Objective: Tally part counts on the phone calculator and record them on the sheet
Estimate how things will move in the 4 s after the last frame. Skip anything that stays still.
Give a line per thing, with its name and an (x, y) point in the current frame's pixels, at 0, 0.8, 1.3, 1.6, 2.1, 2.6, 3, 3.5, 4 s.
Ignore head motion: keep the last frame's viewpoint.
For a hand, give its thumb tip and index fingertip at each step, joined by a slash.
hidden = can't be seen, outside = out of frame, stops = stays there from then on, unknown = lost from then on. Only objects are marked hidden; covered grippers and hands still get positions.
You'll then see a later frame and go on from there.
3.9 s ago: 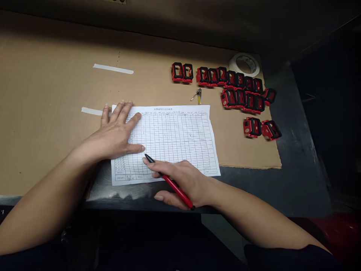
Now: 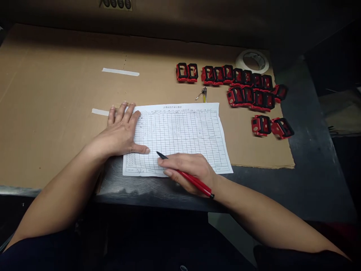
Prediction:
red pen with black tip: (186, 175) (167, 250) (200, 204) (214, 185) (185, 159) (184, 191) (191, 214) (236, 164) (230, 139)
white paper record sheet: (177, 139) (177, 139) (177, 139) (177, 139) (177, 139) (177, 139) (177, 139) (177, 139) (164, 143)

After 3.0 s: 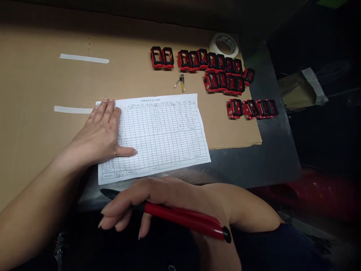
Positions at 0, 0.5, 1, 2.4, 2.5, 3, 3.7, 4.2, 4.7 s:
red pen with black tip: (169, 215) (212, 151) (208, 125) (210, 129) (211, 130) (207, 136) (204, 135) stops
white paper record sheet: (151, 137) (151, 137) (144, 138) (145, 137) (145, 137) (151, 135) stops
left hand: (134, 149)/(118, 107) (139, 148)/(120, 108) (136, 149)/(120, 110) (139, 150)/(122, 111) (140, 149)/(122, 111) (145, 150)/(127, 112) (145, 152)/(128, 115) (144, 157)/(127, 115) (135, 165)/(127, 114)

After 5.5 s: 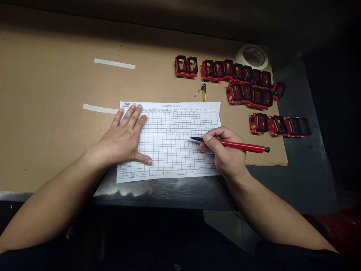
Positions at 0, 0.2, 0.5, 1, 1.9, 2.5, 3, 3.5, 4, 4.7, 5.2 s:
red pen with black tip: (230, 145) (230, 145) (234, 143) (187, 139) (186, 144) (185, 141) (177, 156) (184, 142) (182, 142) (180, 143) (186, 141)
left hand: (152, 161)/(143, 116) (156, 159)/(145, 115) (158, 158)/(145, 114) (155, 152)/(144, 113) (155, 153)/(143, 113) (155, 154)/(141, 111) (154, 151)/(139, 111) (154, 153)/(141, 111) stops
right hand: (200, 134)/(205, 139) (202, 135)/(205, 139) (206, 132)/(208, 135) (166, 133)/(170, 135) (164, 135)/(165, 138) (165, 133)/(167, 136) (157, 149)/(152, 146) (166, 134)/(168, 137) (164, 134)/(165, 136) (162, 135)/(164, 138) (167, 134)/(168, 136)

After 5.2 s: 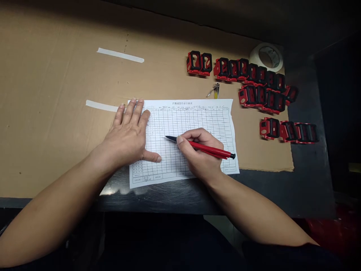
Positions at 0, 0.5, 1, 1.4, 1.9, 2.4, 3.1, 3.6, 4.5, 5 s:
red pen with black tip: (200, 147) (196, 153) (196, 150) (193, 146) (194, 146) (191, 146) (185, 182) (192, 149) (189, 149) (187, 167)
right hand: (179, 137)/(179, 140) (173, 144)/(172, 140) (175, 141)/(171, 137) (170, 138)/(172, 138) (173, 138)/(174, 140) (171, 139)/(170, 140) (164, 165)/(161, 166) (171, 142)/(170, 142) (171, 141)/(168, 136) (165, 155)/(163, 157)

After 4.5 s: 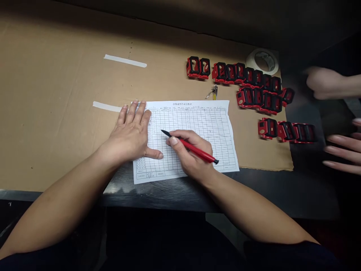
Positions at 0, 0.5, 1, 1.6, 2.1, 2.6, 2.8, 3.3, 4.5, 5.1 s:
red pen with black tip: (190, 146) (188, 163) (190, 146) (190, 146) (188, 145) (188, 146) (195, 143) (174, 172) (212, 187) (178, 192)
left hand: (161, 153)/(147, 110) (163, 156)/(148, 110) (161, 157)/(148, 110) (160, 159)/(148, 110) (160, 158)/(148, 110) (161, 158)/(148, 109) (159, 158)/(148, 110) (155, 148)/(138, 106) (157, 157)/(145, 108) (153, 153)/(144, 108)
right hand: (172, 139)/(170, 135) (167, 152)/(165, 153) (171, 139)/(169, 139) (170, 137)/(169, 138) (170, 138)/(168, 140) (170, 138)/(169, 141) (175, 136)/(174, 136) (163, 168)/(157, 152) (175, 170)/(177, 170) (160, 193)/(157, 176)

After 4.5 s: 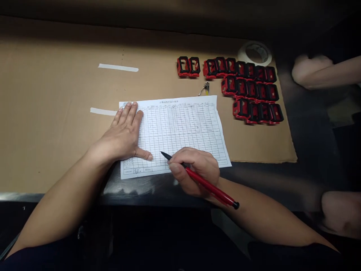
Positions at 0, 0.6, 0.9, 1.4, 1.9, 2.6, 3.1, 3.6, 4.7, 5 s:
red pen with black tip: (199, 179) (168, 187) (184, 183) (182, 183) (177, 178) (181, 175) (187, 167) (240, 141) (219, 152) (161, 182)
left hand: (153, 156)/(139, 110) (150, 153)/(139, 110) (148, 152)/(136, 110) (151, 153)/(136, 109) (149, 151)/(136, 109) (151, 154)/(137, 110) (150, 154)/(137, 109) (149, 152)/(138, 110) (155, 153)/(141, 110) (143, 147)/(142, 113)
right hand: (165, 166)/(166, 166) (153, 188)/(148, 173) (159, 176)/(155, 172) (159, 169)/(158, 169) (156, 170)/(155, 167) (159, 163)/(157, 162) (167, 153)/(166, 155) (217, 131)/(219, 134) (187, 139)/(187, 139) (142, 171)/(139, 162)

